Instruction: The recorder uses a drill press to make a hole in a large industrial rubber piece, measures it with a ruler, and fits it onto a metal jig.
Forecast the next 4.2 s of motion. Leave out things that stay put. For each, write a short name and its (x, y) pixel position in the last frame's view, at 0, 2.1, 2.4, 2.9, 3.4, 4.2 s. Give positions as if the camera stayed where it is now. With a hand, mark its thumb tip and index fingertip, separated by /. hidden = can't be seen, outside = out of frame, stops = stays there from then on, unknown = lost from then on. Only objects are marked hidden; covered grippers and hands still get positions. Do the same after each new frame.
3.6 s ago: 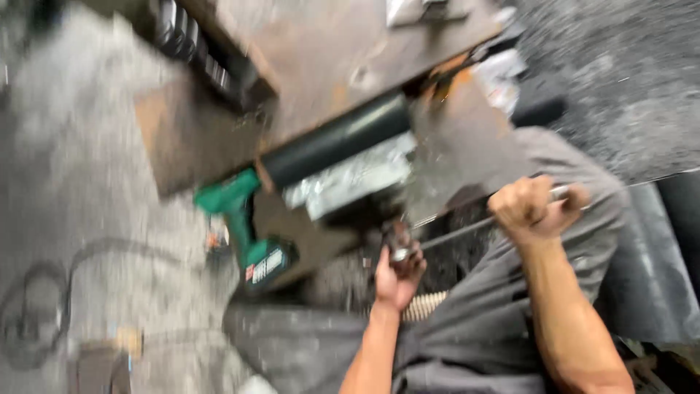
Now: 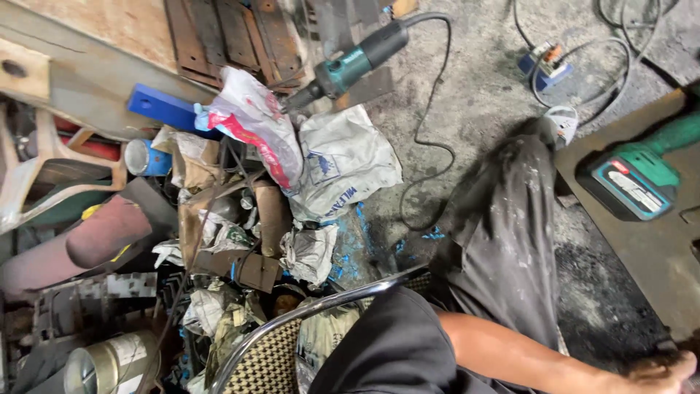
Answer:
silver combination wrench: hidden outside (581, 367) outside outside outside
dark threaded clamp bolt: hidden (651, 364) (601, 371) (687, 341) (682, 323) (694, 325)
left hand: outside (611, 392)/outside (571, 349)/(587, 385) (672, 386)/(641, 367) (685, 345)/(644, 338) (693, 351)/(662, 344)

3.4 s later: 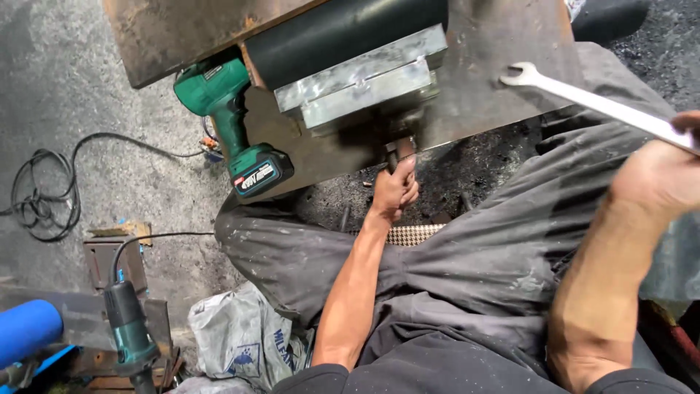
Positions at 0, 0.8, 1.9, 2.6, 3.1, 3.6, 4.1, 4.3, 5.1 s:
silver combination wrench: (482, 205) (527, 128) (517, 125) (534, 23) (525, 22) stops
welded silver metal jig block: (363, 85) (363, 85) (363, 85) (363, 85) (363, 85) (363, 85) (369, 96) (371, 95) (349, 88)
left hand: (410, 161)/(402, 187) (411, 163)/(405, 180) (396, 172)/(418, 177) (385, 176)/(407, 178) (390, 178)/(405, 191) (331, 164)/(327, 159) (304, 124)/(308, 136) (307, 116)/(309, 109) (296, 112)/(299, 102)

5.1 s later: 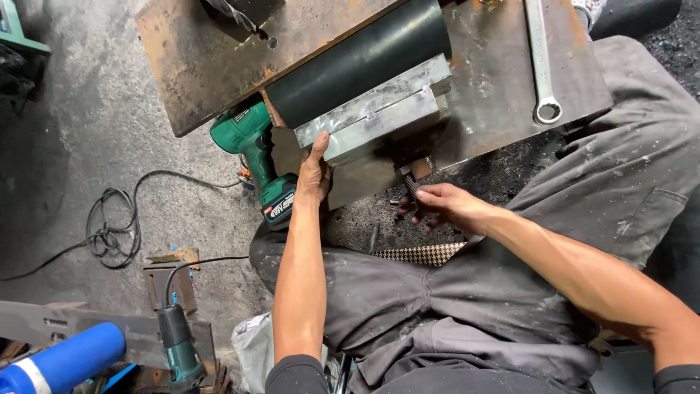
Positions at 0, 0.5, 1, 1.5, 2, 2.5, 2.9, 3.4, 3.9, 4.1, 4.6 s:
dark threaded clamp bolt: (409, 182) (412, 182) (413, 179) (408, 179) (409, 170) (418, 177) (420, 180) (419, 177) (412, 173) (415, 178) (411, 204)
welded silver metal jig block: (374, 115) (377, 111) (377, 110) (381, 108) (381, 107) (380, 111) (382, 110) (385, 110) (385, 104) (364, 81) outside
left hand: (323, 138)/(326, 127) (321, 138)/(328, 131) (325, 137)/(327, 130) (325, 137)/(323, 124) (324, 135)/(329, 126) (323, 140)/(331, 131) (324, 141)/(334, 131) (326, 140)/(336, 130) (317, 135)/(322, 122) (282, 132)/(293, 113) outside
right hand: (415, 195)/(409, 204) (411, 202)/(417, 202) (412, 206)/(412, 195) (408, 208)/(404, 214) (411, 191)/(411, 202) (423, 179)/(407, 194) (425, 183)/(408, 198) (421, 190)/(418, 199) (422, 189)/(405, 207) (424, 194)/(406, 210) (484, 159)/(491, 148)

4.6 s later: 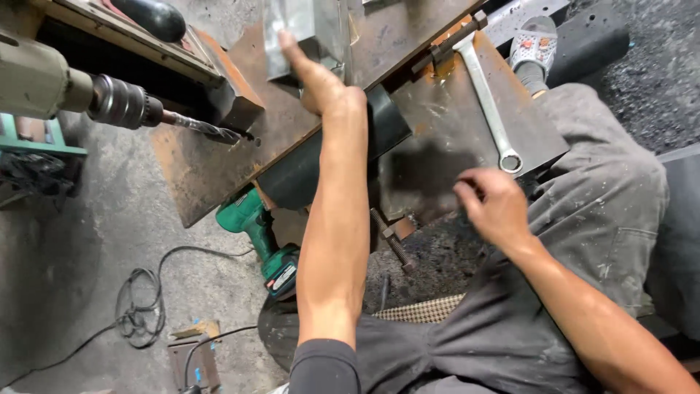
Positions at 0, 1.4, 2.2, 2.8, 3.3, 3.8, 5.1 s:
silver combination wrench: (486, 101) (369, 37) (371, 10) stops
dark threaded clamp bolt: (393, 240) (370, 220) (368, 231) stops
welded silver metal jig block: (308, 38) (290, 24) stops
large black rubber piece with holes: (306, 164) (306, 164) (314, 127) (438, 117) (508, 90) (543, 64) (497, 101)
left hand: (284, 41)/(304, 68) (374, 235)/(390, 235) (353, 235)/(359, 228) (378, 158)/(366, 146) (499, 95)/(441, 89) (598, 61)/(525, 67) (418, 156)/(404, 136)
right hand: (454, 192)/(460, 181) (410, 19)/(413, 22) (376, 112)/(405, 94) (521, 104)/(523, 119) (576, 131)/(535, 118) (584, 128)/(545, 112) (636, 127)/(593, 140)

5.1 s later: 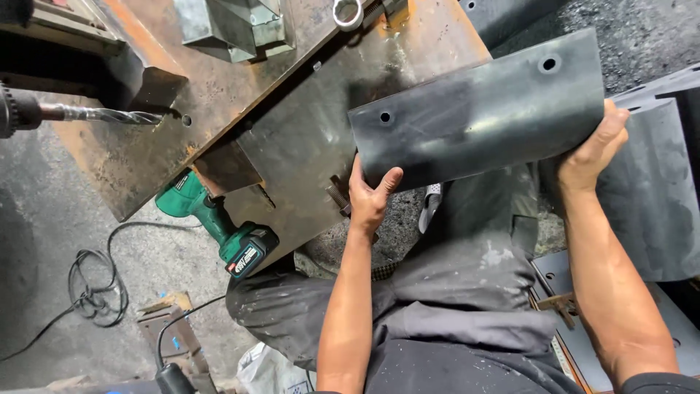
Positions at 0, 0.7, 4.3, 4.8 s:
large black rubber piece with holes: (479, 109) (457, 118) (517, 150) (526, 149)
measuring tape strip: hidden hidden (480, 134) (501, 136)
left hand: (399, 170)/(380, 145) (395, 157)/(374, 141) (370, 138)/(379, 151) (372, 140)/(378, 146)
right hand: (622, 118)/(576, 128) (588, 165)/(576, 152) unknown

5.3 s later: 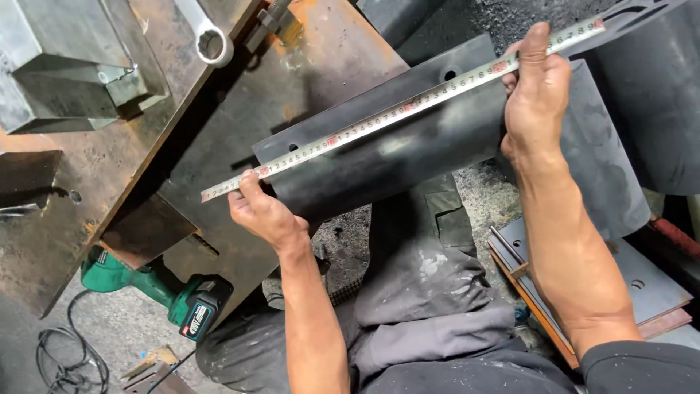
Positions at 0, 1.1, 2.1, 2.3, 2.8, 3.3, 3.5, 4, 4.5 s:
large black rubber piece with holes: (388, 137) (398, 118) (392, 121) (394, 122) (395, 125) (393, 128) (390, 128) (389, 129) (379, 117)
measuring tape strip: (407, 108) (479, 140) (488, 152) (491, 154) (489, 157) (487, 160) (485, 160) (478, 162) (540, 195)
left hand: (246, 174)/(258, 178) (449, 2)/(450, 8) (452, 17)/(449, 15) (455, 13)/(452, 14) (460, 15)/(454, 17) (455, 20)/(449, 22) (452, 19)/(446, 22) (439, 26)/(438, 31) (422, 52)/(390, 54)
right hand: (544, 32)/(507, 66) (480, 182)/(489, 155) (488, 186)/(499, 189) (489, 187)/(499, 189) (487, 190)/(498, 194) (484, 191)/(497, 196) (482, 190)/(493, 194) (474, 189)/(489, 193) (543, 224)/(539, 230)

